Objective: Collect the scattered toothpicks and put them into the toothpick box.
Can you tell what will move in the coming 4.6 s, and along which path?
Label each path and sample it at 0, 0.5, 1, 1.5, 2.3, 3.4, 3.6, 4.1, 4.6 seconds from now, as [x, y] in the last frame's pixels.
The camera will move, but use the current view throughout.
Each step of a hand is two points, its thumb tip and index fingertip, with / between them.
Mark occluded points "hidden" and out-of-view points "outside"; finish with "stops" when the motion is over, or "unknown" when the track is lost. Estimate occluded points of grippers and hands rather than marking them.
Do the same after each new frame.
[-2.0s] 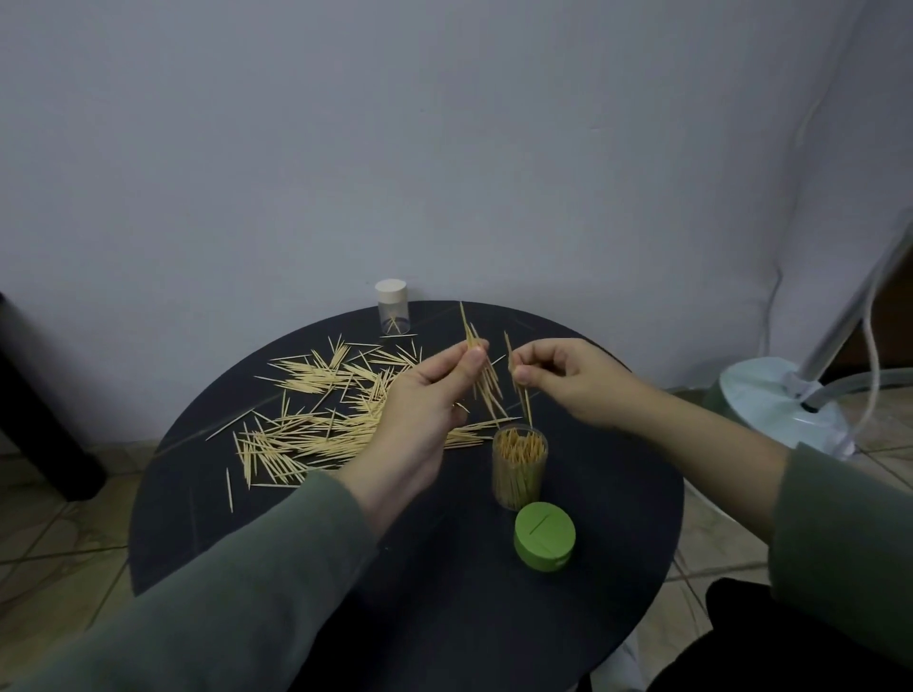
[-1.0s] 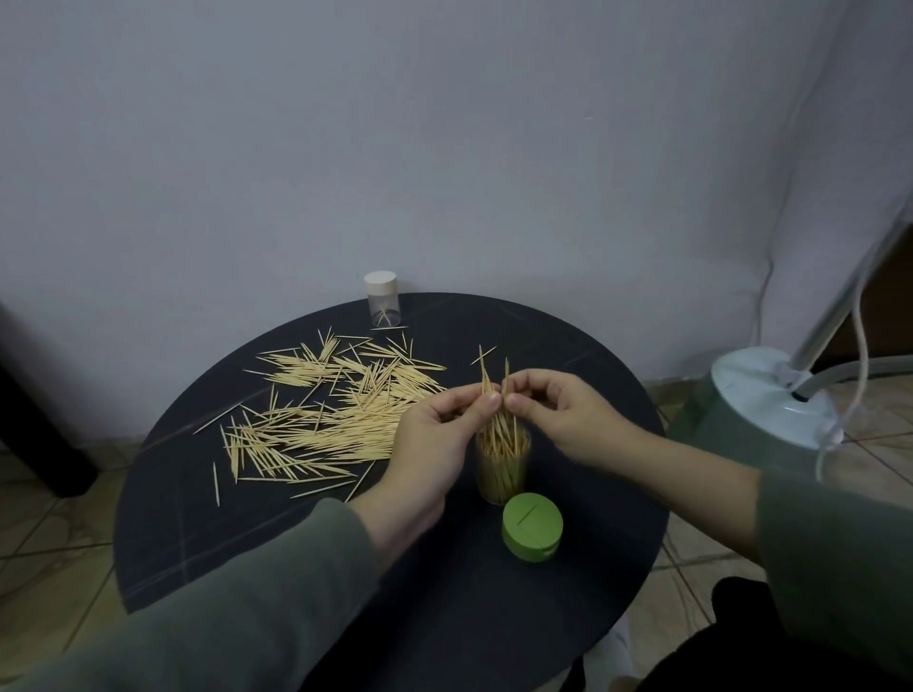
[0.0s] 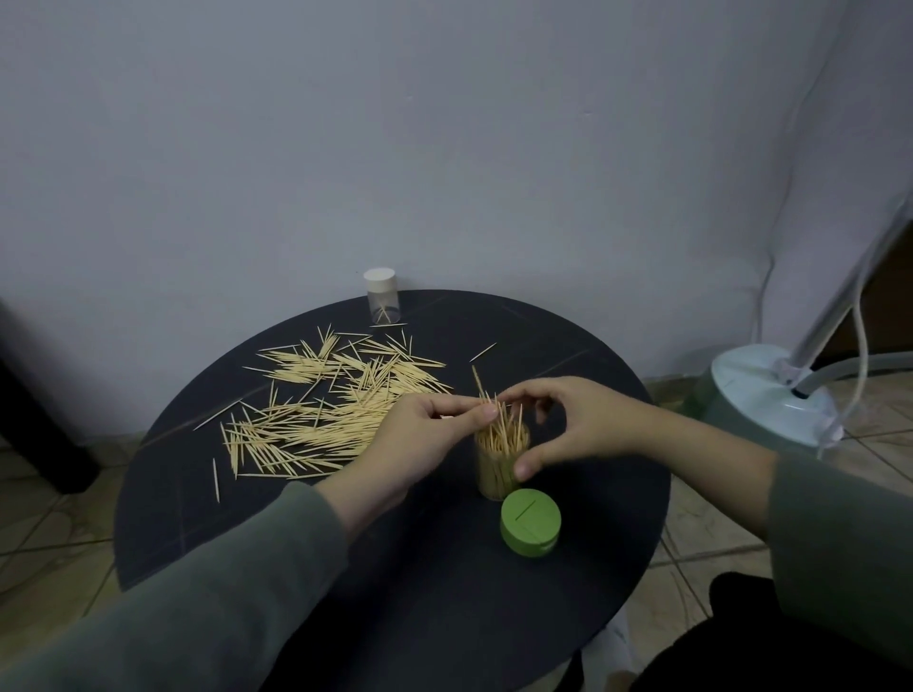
small bunch of wooden toothpicks: hidden hidden hidden hidden hidden hidden hidden [402, 403] [414, 361]
small bunch of wooden toothpicks: hidden hidden hidden hidden hidden hidden hidden [449, 395] [466, 352]
left hand: [494, 410]/[499, 405] [513, 444]/[510, 372] [506, 454]/[511, 397] [505, 450]/[502, 411] [454, 430]/[457, 396] [403, 408]/[404, 404] [405, 403]/[405, 399] [403, 391]/[401, 390] [420, 365]/[415, 362]
right hand: [510, 468]/[488, 401] [497, 447]/[493, 415] [493, 449]/[484, 411] [492, 453]/[483, 415] [506, 407]/[494, 386] [441, 402]/[431, 391] [443, 399]/[432, 390] [457, 389]/[451, 378] [458, 357]/[454, 352]

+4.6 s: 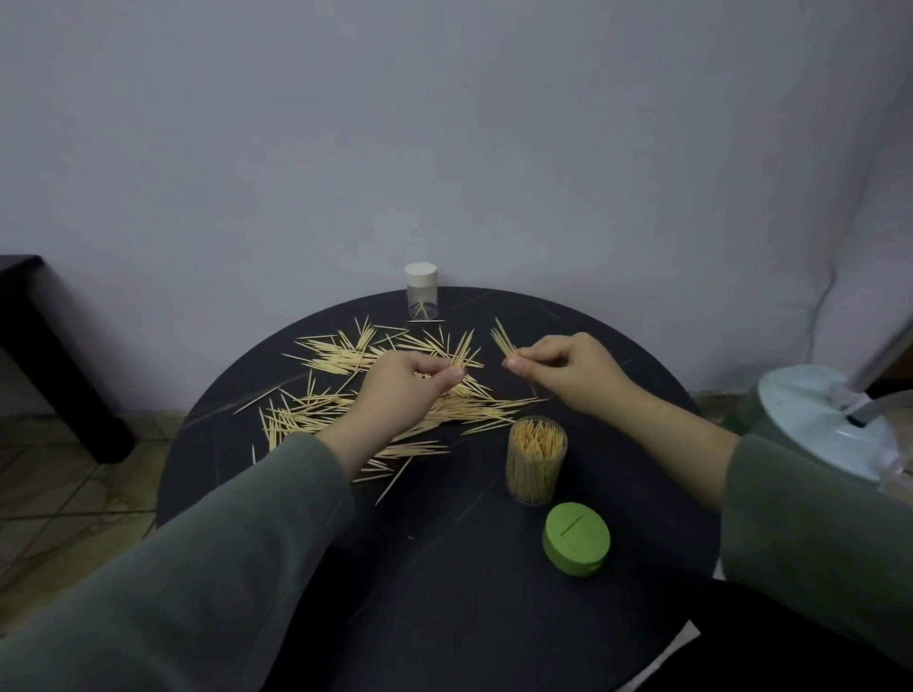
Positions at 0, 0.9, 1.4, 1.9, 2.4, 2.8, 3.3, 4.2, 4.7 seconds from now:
small bunch of wooden toothpicks: [458, 361] [522, 384] [531, 411] [529, 420] hidden hidden hidden hidden hidden
small bunch of wooden toothpicks: [512, 355] [555, 380] [555, 396] [543, 424] hidden hidden hidden hidden hidden
left hand: [465, 365]/[458, 362] [528, 396]/[541, 387] [537, 426]/[545, 416] [532, 407]/[539, 374] [539, 441]/[547, 416] [543, 439]/[542, 371] [559, 418]/[561, 401] [537, 470]/[535, 397] [548, 500]/[555, 428]
right hand: [505, 360]/[500, 354] [549, 396]/[533, 384] [548, 410]/[538, 402] [541, 421]/[532, 411] [548, 463]/[523, 408] [536, 471]/[517, 424] [532, 473]/[527, 445] [529, 467]/[511, 418] [534, 478]/[514, 427]

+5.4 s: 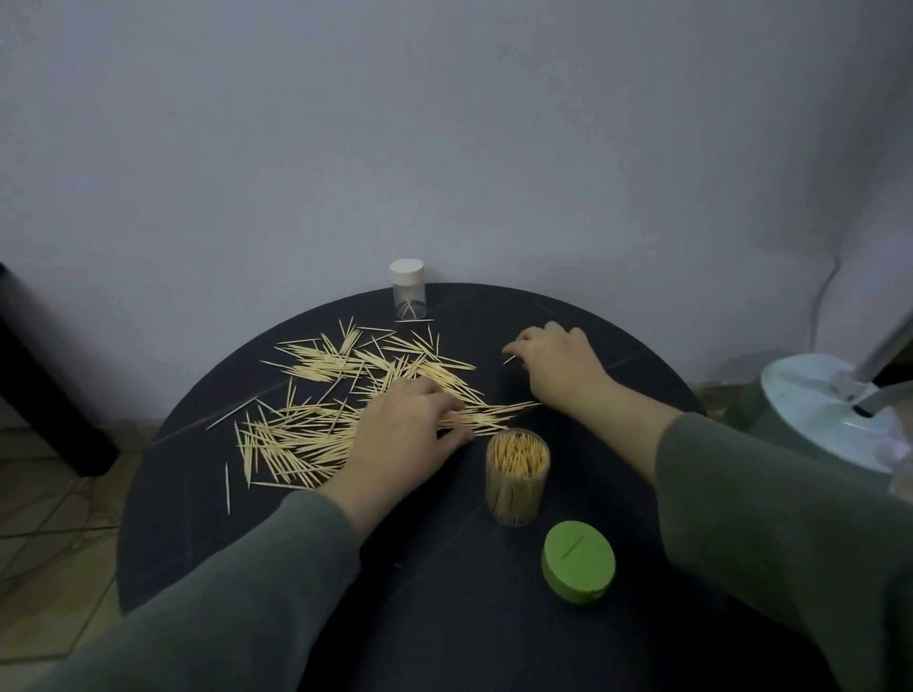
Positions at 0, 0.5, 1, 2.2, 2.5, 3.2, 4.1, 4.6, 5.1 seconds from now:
small bunch of wooden toothpicks: hidden hidden hidden hidden hidden [423, 415] [444, 371] [488, 374] [514, 435]
small bunch of wooden toothpicks: hidden hidden hidden hidden hidden [469, 400] [504, 365] [515, 369] [525, 412]
left hand: [477, 424]/[465, 396] [450, 409]/[448, 396] [420, 476]/[407, 419] [413, 422]/[411, 407] [424, 417]/[416, 413] [420, 408]/[418, 408] [450, 379]/[450, 382] [494, 385]/[500, 419] [518, 441]/[528, 442]
right hand: [529, 367]/[503, 340] [493, 374]/[486, 370] [481, 411]/[483, 380] [458, 409]/[448, 389] [452, 411]/[447, 404] [470, 396]/[463, 388] [493, 365]/[488, 351] [508, 358]/[499, 351] [516, 411]/[509, 398]

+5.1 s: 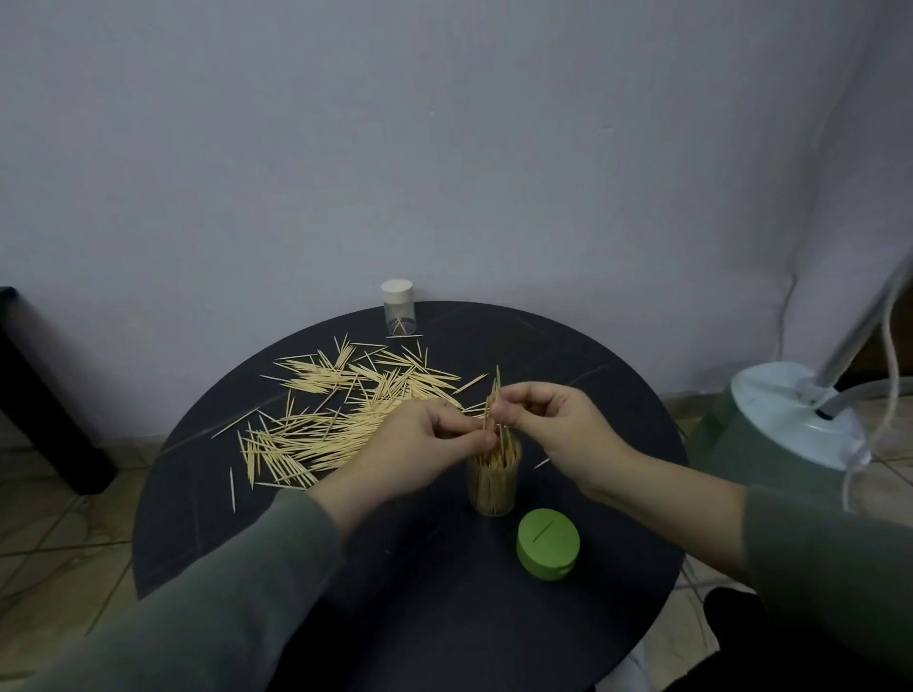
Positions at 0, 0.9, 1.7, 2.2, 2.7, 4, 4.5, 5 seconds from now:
left hand: [493, 438]/[501, 437] [500, 489]/[503, 427] [501, 486]/[505, 430] [503, 488]/[507, 430] [501, 488]/[507, 431] [394, 437]/[399, 418] [409, 426]/[411, 421] [414, 419]/[412, 420]
right hand: [491, 411]/[485, 400] [502, 470]/[472, 396] [499, 482]/[464, 436] [506, 474]/[467, 414] [508, 469]/[479, 433] [477, 425]/[466, 408] [460, 418]/[447, 404] [464, 418]/[459, 409]

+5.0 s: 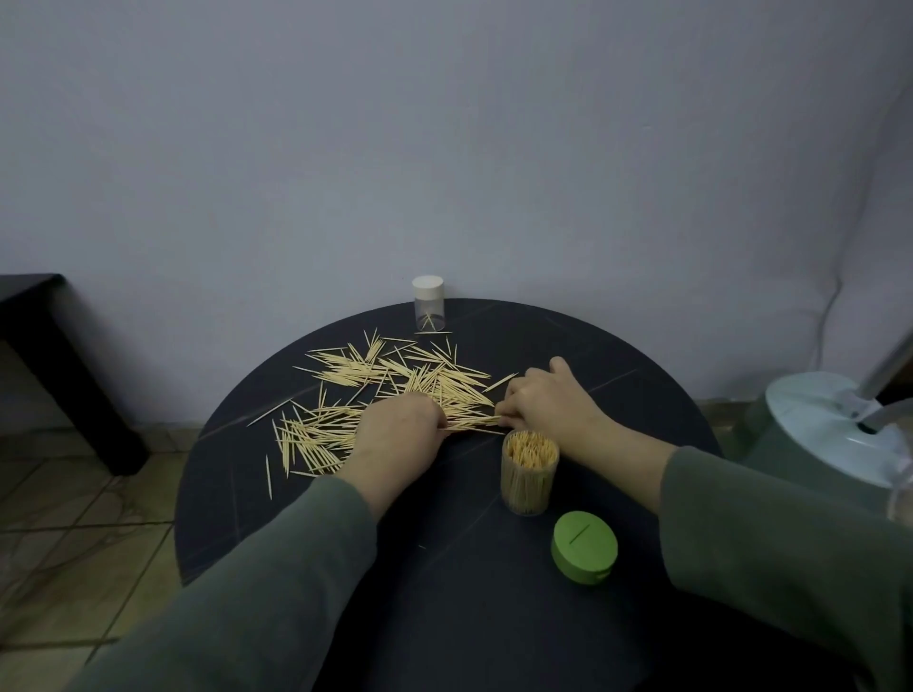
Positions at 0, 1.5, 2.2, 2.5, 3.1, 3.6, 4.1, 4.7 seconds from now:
small bunch of wooden toothpicks: [448, 422] [488, 366] [517, 413] [519, 432] hidden hidden hidden hidden
small bunch of wooden toothpicks: [491, 419] [525, 355] [539, 409] [540, 415] hidden hidden hidden hidden
left hand: [447, 415]/[444, 416] [487, 373]/[507, 372] [520, 420]/[532, 417] [526, 435]/[529, 423] [521, 417]/[529, 392] [561, 478]/[570, 415] [544, 478]/[545, 403] [543, 479]/[553, 403]
right hand: [496, 416]/[490, 407] [516, 373]/[508, 372] [527, 432]/[534, 429] [528, 433]/[528, 429] [529, 451]/[515, 416] [535, 479]/[533, 448] [527, 485]/[515, 443] [529, 486]/[513, 441]

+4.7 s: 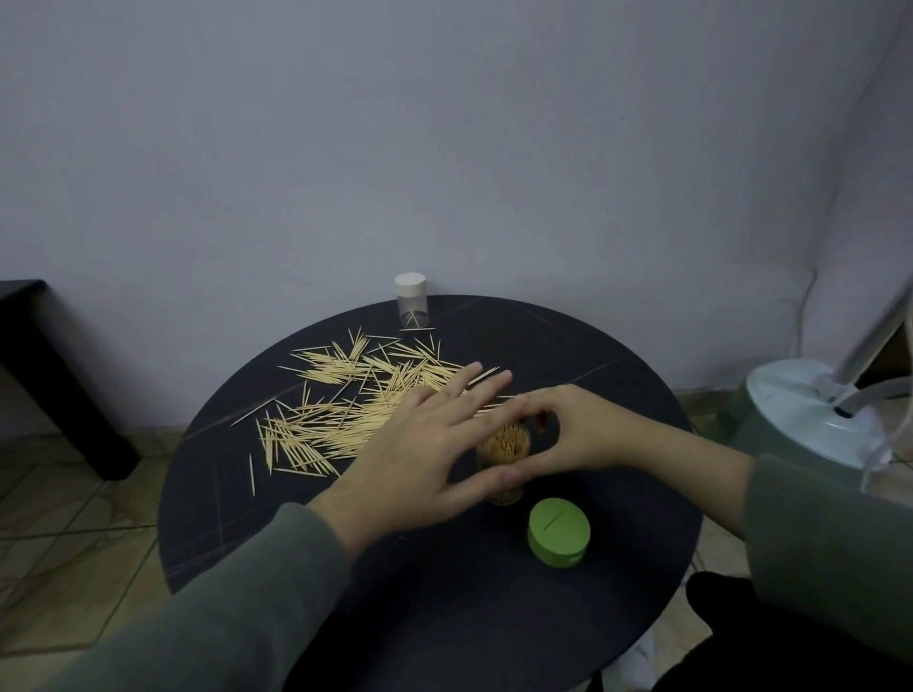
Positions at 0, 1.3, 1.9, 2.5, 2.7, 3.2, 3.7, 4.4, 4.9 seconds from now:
small bunch of wooden toothpicks: hidden hidden hidden hidden hidden [437, 413] [446, 370] [476, 367] [495, 410]
small bunch of wooden toothpicks: hidden hidden hidden hidden hidden [476, 411] [479, 368] [504, 392] [508, 422]
left hand: [515, 467]/[525, 393] [455, 391]/[458, 374] [440, 422]/[437, 419] [430, 409]/[434, 404] [430, 408]/[431, 404] [427, 408]/[428, 403] [443, 381]/[446, 380] [476, 380]/[485, 371] [495, 419]/[502, 411]
right hand: [503, 474]/[490, 432] [536, 443]/[499, 410] [493, 398]/[489, 390] [482, 405]/[477, 394] [485, 406]/[481, 391] [484, 405]/[481, 391] [487, 376]/[481, 374] [499, 396]/[494, 393] [503, 424]/[499, 418]

